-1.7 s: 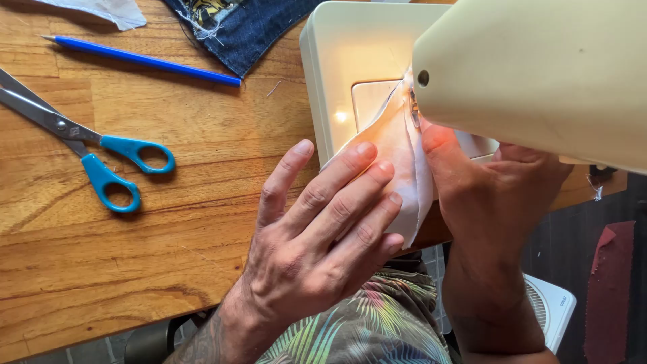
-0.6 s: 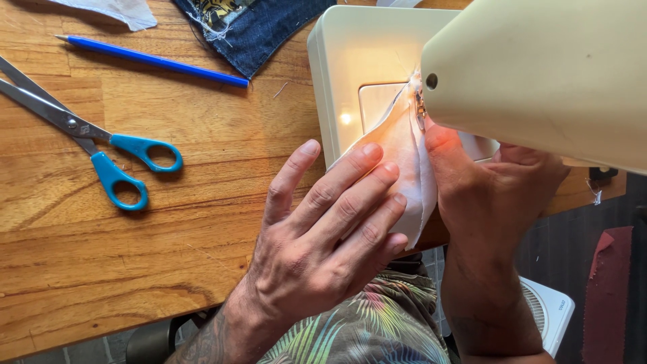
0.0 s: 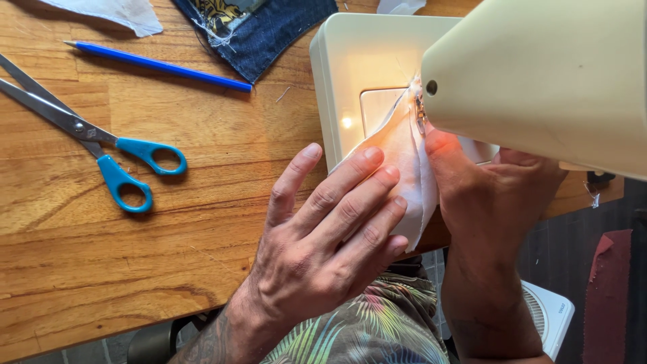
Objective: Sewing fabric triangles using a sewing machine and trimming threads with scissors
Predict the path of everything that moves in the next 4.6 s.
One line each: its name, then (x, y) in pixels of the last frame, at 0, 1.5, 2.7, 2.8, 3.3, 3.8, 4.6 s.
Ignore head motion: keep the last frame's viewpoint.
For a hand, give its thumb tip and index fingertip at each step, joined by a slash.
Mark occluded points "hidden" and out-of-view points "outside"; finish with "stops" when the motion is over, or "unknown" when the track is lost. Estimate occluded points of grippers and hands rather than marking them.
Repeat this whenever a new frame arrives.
right hand: (424, 121)/(448, 94) (442, 113)/(437, 112) (446, 123)/(434, 111) (446, 121)/(436, 108) (439, 128)/(431, 117) (450, 123)/(439, 110) (449, 118)/(439, 111)

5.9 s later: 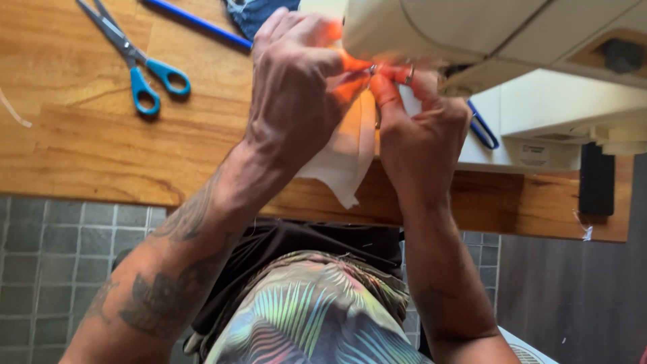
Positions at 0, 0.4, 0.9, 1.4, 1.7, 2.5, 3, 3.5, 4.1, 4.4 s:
white fabric triangle piece: (346, 147) (343, 143) (342, 146) (342, 149) (335, 144) (334, 130) (343, 142) (348, 145) (343, 148) (342, 137)
left hand: (380, 72)/(345, 80) (376, 68)/(369, 60) (363, 70)/(358, 65) (361, 74)/(354, 66) (349, 74)/(340, 72) (302, 82)/(297, 80) (365, 86)/(360, 69) (376, 79)/(378, 64) (376, 71)/(353, 74) (346, 65)/(330, 71)
right hand: (380, 78)/(383, 73) (382, 79)/(376, 73) (383, 82)/(377, 65) (382, 89)/(381, 81) (395, 101)/(393, 99) (462, 112)/(488, 116) (454, 114)/(482, 113) (412, 87)/(398, 100) (417, 78)/(413, 67) (431, 75)/(450, 88)

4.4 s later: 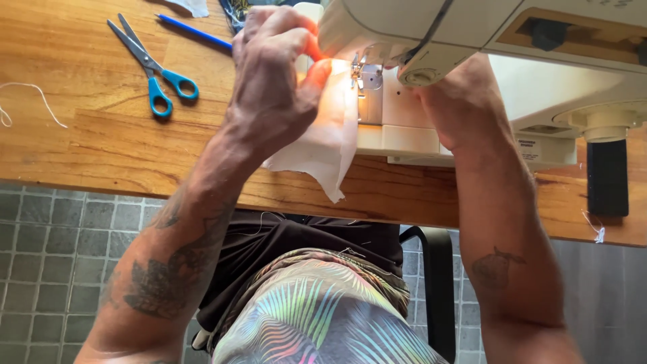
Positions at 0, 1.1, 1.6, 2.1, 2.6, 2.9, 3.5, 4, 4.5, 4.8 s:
white fabric triangle piece: (326, 133) (311, 134) (318, 134) (319, 131) (319, 122) (315, 121) (316, 133) (311, 203) (312, 240) (322, 244)
left hand: (326, 68)/(311, 73) (330, 77)/(315, 77) (322, 89)/(322, 91) (316, 77)/(340, 76) (316, 56)/(325, 41) (344, 49)/(334, 31) (354, 59)/(331, 36) (310, 31)/(306, 25) (338, 79)/(352, 30) (322, 63)/(346, 19)
right hand: (406, 73)/(422, 84) (412, 79)/(423, 91) (417, 100)/(428, 112) (420, 81)/(439, 98) (413, 100)/(434, 118) (304, 191)/(349, 110) (349, 165)/(335, 158) (358, 229)/(341, 221) (351, 252)/(334, 242) (361, 254)/(342, 246)

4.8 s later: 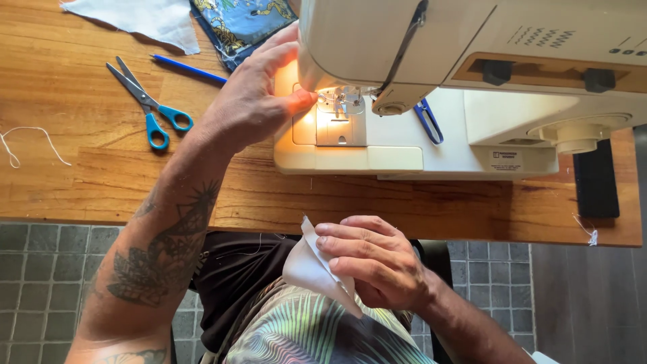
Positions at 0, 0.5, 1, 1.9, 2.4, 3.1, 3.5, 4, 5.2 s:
white fabric triangle piece: (313, 267) (311, 251) (299, 175) (320, 165) (323, 162) (318, 163) stops
left hand: (306, 93)/(327, 51) (302, 78)/(316, 30) (298, 74)/(313, 39) (335, 194)/(335, 129) (338, 208)/(335, 123) (334, 205)/(332, 126) (334, 208)/(335, 125) (330, 205)/(335, 125) (335, 187)/(334, 200)
right hand: (351, 275)/(332, 268) (342, 250)/(320, 238) (334, 200)/(328, 190) (344, 203)/(336, 186) (417, 90)/(395, 83) (387, 75)/(380, 52) (381, 63)/(382, 35) (375, 161)/(374, 158) (325, 203)/(332, 205)

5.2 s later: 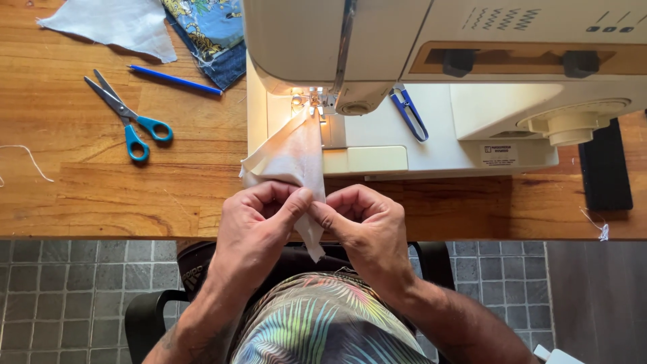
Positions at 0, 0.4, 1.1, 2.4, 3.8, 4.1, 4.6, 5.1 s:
white fabric triangle piece: (295, 164) (295, 163) (299, 166) (299, 162) (295, 160) (293, 159) (292, 149) (289, 126)
left hand: (316, 190)/(317, 203) (317, 194)/(316, 204) (303, 165)/(294, 154) (310, 151)/(306, 111) (310, 135)/(295, 105) (308, 128)/(288, 98) (301, 158)/(313, 141) (304, 167)/(311, 160)
right hand: (306, 207)/(315, 208) (307, 207)/(309, 205) (323, 209)/(320, 208) (322, 206)/(322, 213) (319, 192)/(316, 201) (317, 191)/(314, 200) (352, 184)/(349, 177) (342, 173)/(329, 164)

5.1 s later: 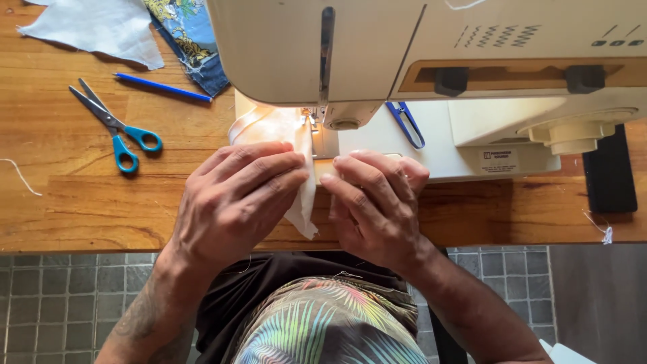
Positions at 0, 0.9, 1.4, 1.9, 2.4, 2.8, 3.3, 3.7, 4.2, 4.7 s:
white fabric triangle piece: (281, 142) (284, 138) (286, 151) (282, 163) (284, 164) (286, 159) (286, 151) (276, 129) stops
left hand: (298, 184)/(306, 175) (300, 189)/(305, 184) (290, 179)/(298, 156) (308, 183)/(302, 153) (308, 187)/(302, 145) (306, 175)/(300, 133) (298, 159)/(297, 119) (311, 183)/(310, 175) (308, 180)/(312, 176) (304, 191)/(311, 184)
right hand: (338, 186)/(325, 178) (322, 182)/(320, 181) (320, 181)/(305, 179) (317, 181)/(321, 183) (315, 180)/(315, 171) (311, 178)/(312, 162) (305, 190)/(311, 150) (310, 174)/(312, 152) (314, 183)/(317, 152) (313, 186)/(319, 151)

